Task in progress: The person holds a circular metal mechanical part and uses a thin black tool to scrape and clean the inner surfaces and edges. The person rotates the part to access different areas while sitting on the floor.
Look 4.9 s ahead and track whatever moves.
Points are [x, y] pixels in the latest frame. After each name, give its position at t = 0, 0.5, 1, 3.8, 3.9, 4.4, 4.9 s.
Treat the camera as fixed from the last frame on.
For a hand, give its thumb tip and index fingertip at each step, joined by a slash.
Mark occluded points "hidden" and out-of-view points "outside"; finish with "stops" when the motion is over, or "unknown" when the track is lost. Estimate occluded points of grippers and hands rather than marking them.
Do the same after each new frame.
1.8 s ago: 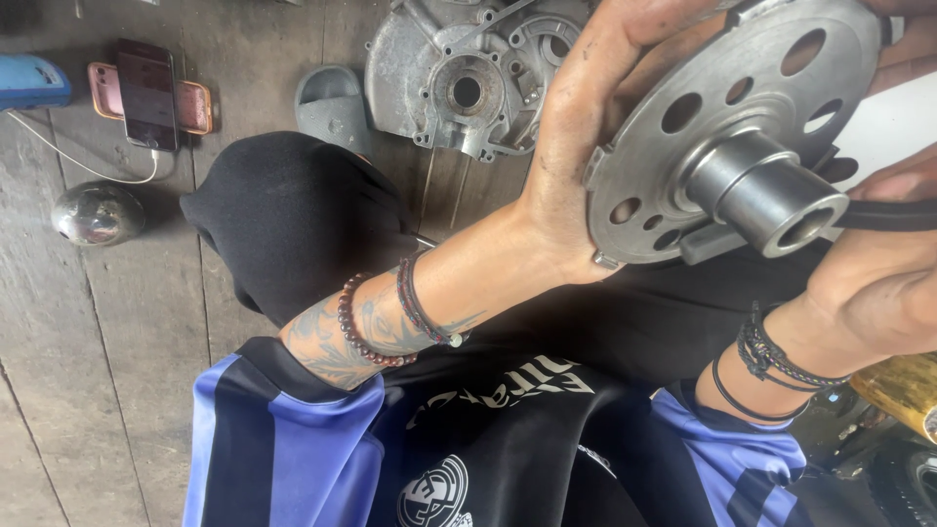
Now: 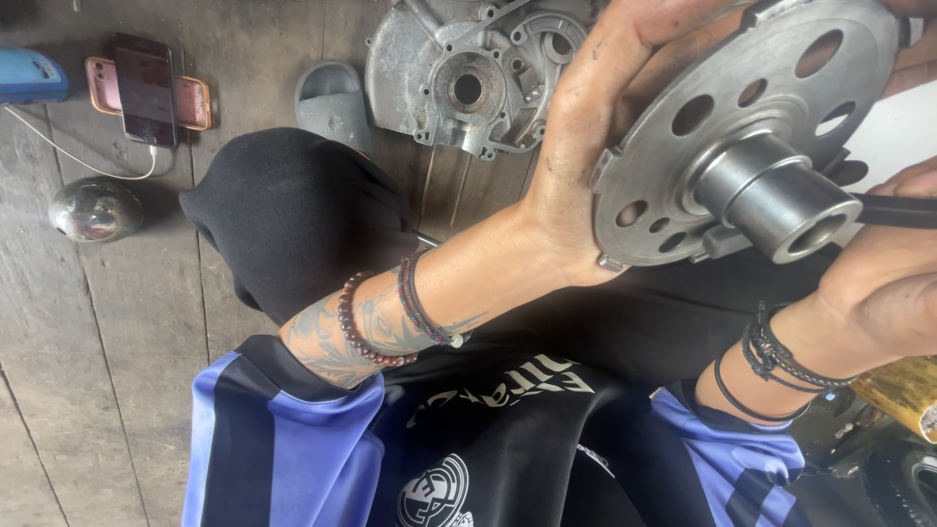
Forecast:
long thin black scraping tool: hidden [881, 229] [899, 215] hidden [901, 217] [896, 215] [887, 224]
left hand: [690, 89]/[712, 7] [670, 60]/[718, 1] [679, 19]/[722, 9] [699, 93]/[710, 11] [719, 112]/[716, 4] [732, 141]/[706, 10] [718, 104]/[719, 2]

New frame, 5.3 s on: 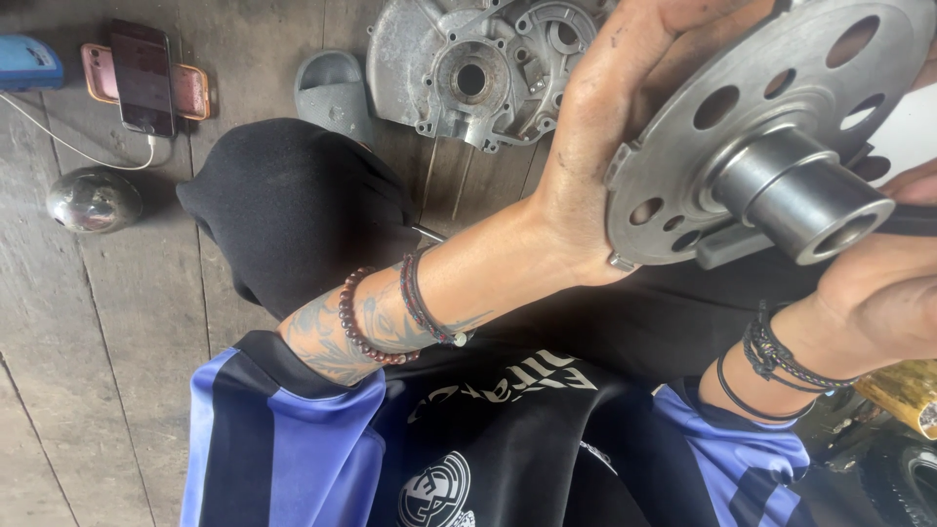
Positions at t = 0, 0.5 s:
left hand: [712, 89]/outside [746, 130]/outside

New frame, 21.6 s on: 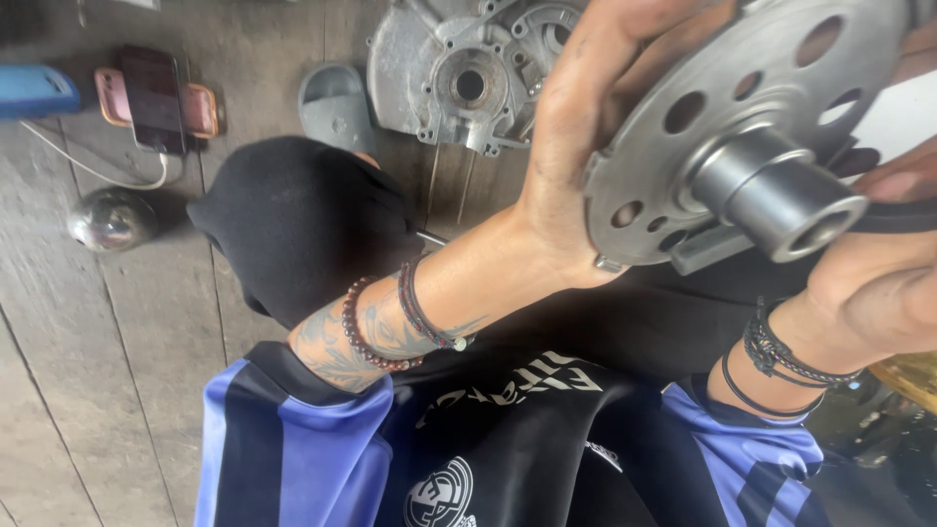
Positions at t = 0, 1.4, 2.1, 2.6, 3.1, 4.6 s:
round perforated metal clutch plate with hub: [744, 135] [740, 238] [772, 255] [719, 404] [676, 476] [666, 468]
long thin black scraping tool: [893, 218] outside outside outside [847, 487] [794, 450]
left hand: [661, 48]/[711, 5] [847, 22]/outside [643, 116]/outside [648, 330]/[877, 273] [637, 441]/[795, 400] [648, 439]/[772, 400]
right hand: outside/[874, 204] outside outside outside [858, 503]/[839, 460] [803, 461]/[790, 426]

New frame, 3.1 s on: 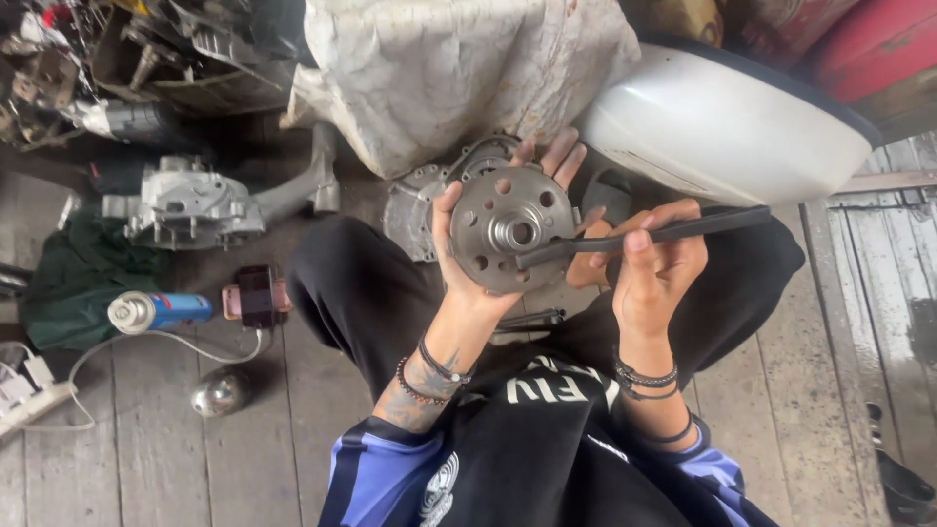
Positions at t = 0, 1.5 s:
round perforated metal clutch plate with hub: [512, 230] [532, 260]
long thin black scraping tool: [647, 236] [645, 260]
left hand: [456, 180]/[526, 148] [485, 208]/[542, 173]
right hand: [639, 227]/[647, 232] [640, 253]/[642, 252]

